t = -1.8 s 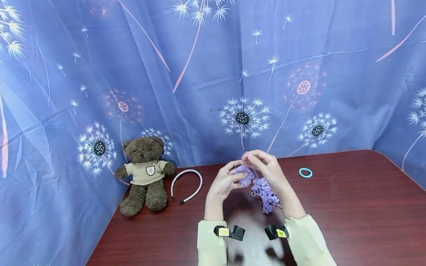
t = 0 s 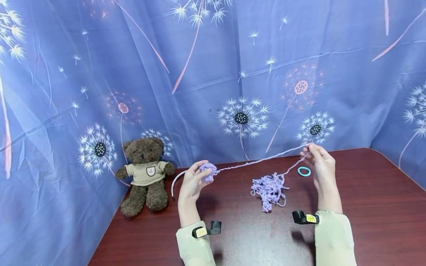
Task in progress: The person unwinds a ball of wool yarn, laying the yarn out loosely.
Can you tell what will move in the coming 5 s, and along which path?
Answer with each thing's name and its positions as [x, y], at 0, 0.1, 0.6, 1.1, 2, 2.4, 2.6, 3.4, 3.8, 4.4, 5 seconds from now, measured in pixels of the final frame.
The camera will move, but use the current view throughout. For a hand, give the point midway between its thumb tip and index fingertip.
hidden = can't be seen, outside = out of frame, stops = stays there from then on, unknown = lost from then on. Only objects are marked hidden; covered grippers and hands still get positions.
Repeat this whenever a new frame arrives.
purple wool yarn: [208, 172] [209, 172] [217, 171] [219, 170] [214, 169] [213, 171] [212, 171] [210, 170] [212, 171] [218, 169] [220, 170]
left hand: [212, 166] [213, 166] [221, 165] [224, 163] [218, 163] [218, 164] [217, 164] [214, 164] [216, 164] [223, 163] [225, 163]
right hand: [309, 145] [307, 145] [292, 146] [239, 164] [242, 166] [257, 157] [266, 154] [291, 150] [285, 151] [256, 160] [229, 177]

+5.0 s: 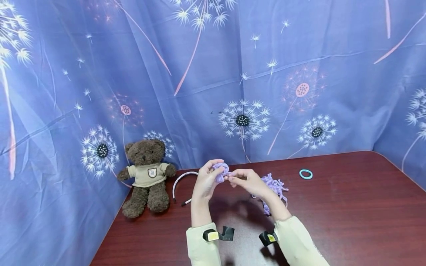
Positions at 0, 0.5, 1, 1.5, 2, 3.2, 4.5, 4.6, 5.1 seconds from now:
purple wool yarn: [221, 172] [223, 174] [221, 174] [218, 173] [216, 174] [216, 177] [228, 176] stops
left hand: [227, 165] [227, 168] [225, 166] [220, 165] [220, 166] [219, 168] [234, 168] stops
right hand: [231, 179] [249, 165] [264, 154] [278, 150] [291, 149] [298, 151] [235, 173] [237, 173] [247, 165]

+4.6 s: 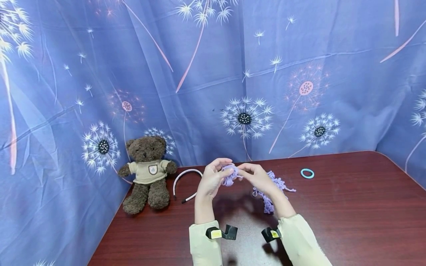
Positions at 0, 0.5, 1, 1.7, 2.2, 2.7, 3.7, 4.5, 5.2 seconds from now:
purple wool yarn: [230, 174] [231, 176] [226, 175] [218, 176] [215, 176] [212, 174] [226, 172] [229, 173] [226, 170]
left hand: [235, 167] [235, 169] [230, 168] [220, 169] [216, 168] [212, 168] [227, 165] [230, 165] [226, 165]
right hand: [238, 171] [248, 164] [255, 160] [281, 152] [301, 150] [317, 151] [271, 152] [247, 169] [276, 155]

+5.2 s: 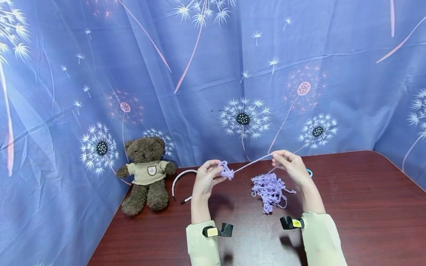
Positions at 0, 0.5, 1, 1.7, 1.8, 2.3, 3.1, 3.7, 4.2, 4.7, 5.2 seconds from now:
purple wool yarn: [225, 171] [220, 173] [216, 174] [216, 173] [216, 173] [210, 172] [221, 171] [225, 172] [224, 171] [222, 169] [220, 171]
left hand: [224, 165] [220, 166] [218, 168] [220, 167] [219, 167] [211, 166] [223, 165] [227, 165] [227, 165] [224, 165] [221, 165]
right hand: [274, 155] [290, 153] [298, 152] [299, 150] [301, 150] [310, 149] [268, 153] [234, 168] [241, 164] [254, 158] [267, 153]

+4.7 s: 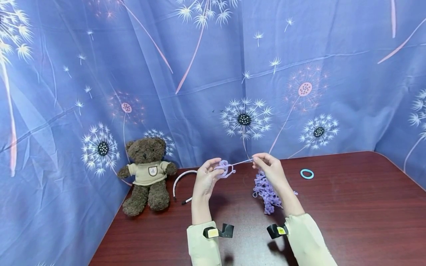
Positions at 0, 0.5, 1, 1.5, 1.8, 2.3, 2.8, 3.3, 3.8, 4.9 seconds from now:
purple wool yarn: [224, 169] [221, 172] [216, 171] [213, 174] [211, 173] [205, 172] [212, 171] [215, 172] [224, 170] [221, 168]
left hand: [225, 165] [222, 165] [218, 166] [214, 166] [211, 167] [205, 166] [204, 166] [209, 164] [218, 161] [213, 162]
right hand: [255, 158] [268, 153] [281, 150] [294, 150] [301, 149] [307, 149] [311, 150] [302, 150] [283, 151] [242, 170]

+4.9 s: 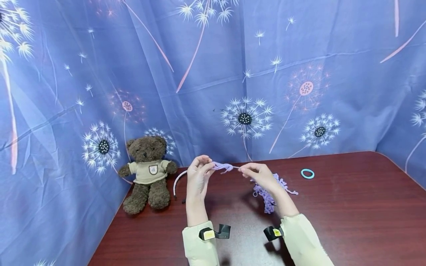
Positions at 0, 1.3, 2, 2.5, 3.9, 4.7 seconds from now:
purple wool yarn: [222, 167] [209, 166] [207, 166] [218, 165] [212, 167] [207, 168]
left hand: [214, 161] [209, 163] [204, 163] [215, 162] [212, 162] [208, 162]
right hand: [243, 170] [291, 150] [306, 149] [280, 151] [264, 158] [293, 150]

